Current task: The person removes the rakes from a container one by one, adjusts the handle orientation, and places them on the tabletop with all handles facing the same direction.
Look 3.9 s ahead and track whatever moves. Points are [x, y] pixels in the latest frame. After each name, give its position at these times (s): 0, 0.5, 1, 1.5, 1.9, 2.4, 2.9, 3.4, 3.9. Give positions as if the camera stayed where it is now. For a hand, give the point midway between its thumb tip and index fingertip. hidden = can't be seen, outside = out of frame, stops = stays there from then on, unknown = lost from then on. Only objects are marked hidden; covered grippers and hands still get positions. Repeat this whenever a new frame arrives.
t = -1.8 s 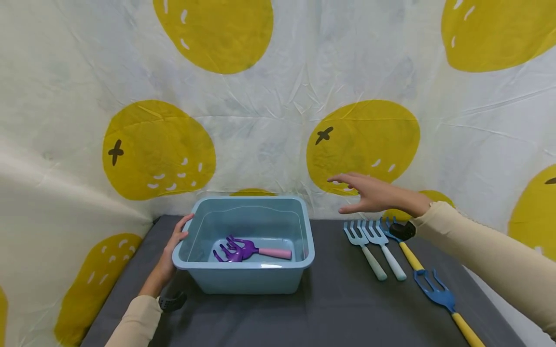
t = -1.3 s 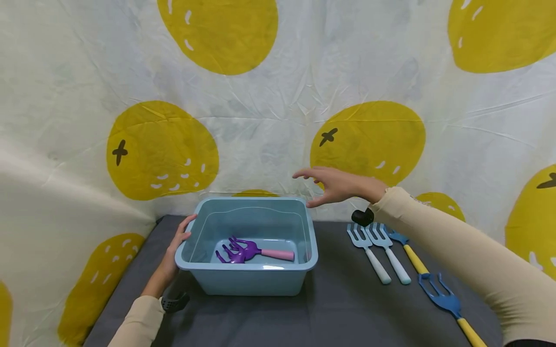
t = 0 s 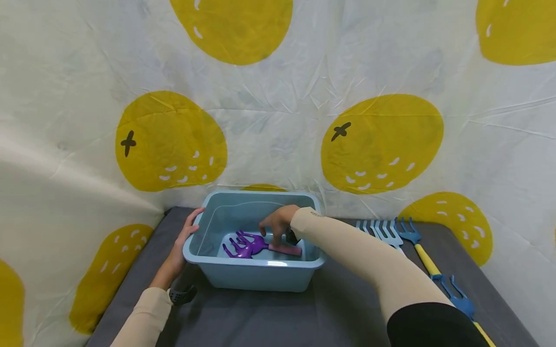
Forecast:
purple rake with pink handle: [267, 246] [265, 245] [264, 245] [263, 233] [269, 227] [264, 222] [259, 213] [267, 207] [253, 200]
purple rake with pink handle: [248, 255] [248, 255] [248, 255] [248, 255] [253, 251] [251, 251] [244, 244] [242, 238] [235, 231]

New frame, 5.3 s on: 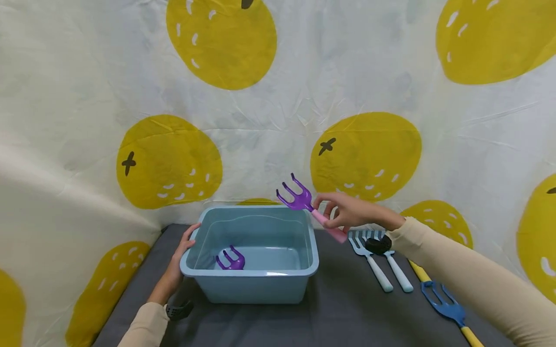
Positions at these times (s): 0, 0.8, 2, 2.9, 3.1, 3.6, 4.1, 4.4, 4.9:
purple rake with pink handle: [311, 209] [393, 267] [433, 337] [433, 332] stops
right hand: [325, 221] [407, 280] outside outside outside [417, 281] [357, 228] [330, 218] [290, 217]

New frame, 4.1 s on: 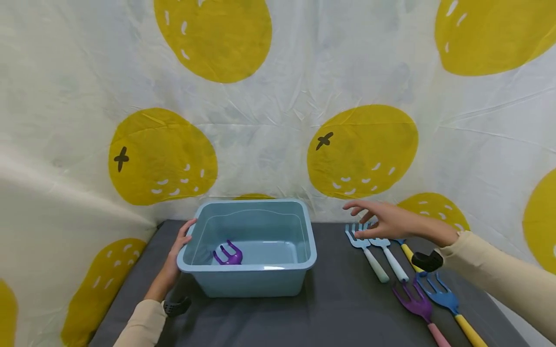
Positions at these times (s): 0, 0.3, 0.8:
right hand: [355, 223] [327, 213] [287, 213]

